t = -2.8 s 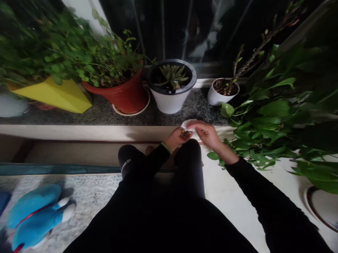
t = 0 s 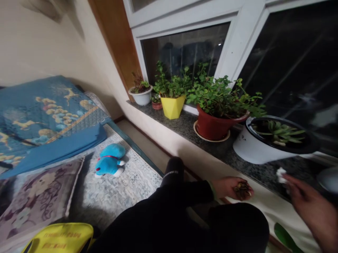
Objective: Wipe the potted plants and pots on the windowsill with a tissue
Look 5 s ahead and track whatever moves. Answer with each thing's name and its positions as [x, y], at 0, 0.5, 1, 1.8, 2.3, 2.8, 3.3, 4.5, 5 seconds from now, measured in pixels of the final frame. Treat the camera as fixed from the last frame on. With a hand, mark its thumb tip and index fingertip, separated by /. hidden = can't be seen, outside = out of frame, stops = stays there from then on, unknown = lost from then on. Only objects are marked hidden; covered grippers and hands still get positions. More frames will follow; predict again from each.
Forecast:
crumpled white tissue: [281, 176] [276, 167] [262, 172] hidden hidden hidden hidden hidden hidden
bunch of dried brown leaves: hidden [236, 182] [248, 190] hidden hidden hidden hidden hidden hidden
right hand: [285, 180]/[276, 173] [282, 177]/[275, 169] [274, 181]/[262, 176] unknown

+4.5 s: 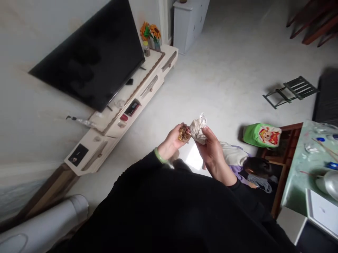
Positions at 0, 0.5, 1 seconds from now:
crumpled white tissue: [199, 129] [232, 30] outside
bunch of dried brown leaves: [184, 133] [216, 43] outside
left hand: [183, 130]/[182, 131] [219, 38]/[219, 33] outside
right hand: [201, 127]/[201, 125] [236, 27]/[236, 26] outside

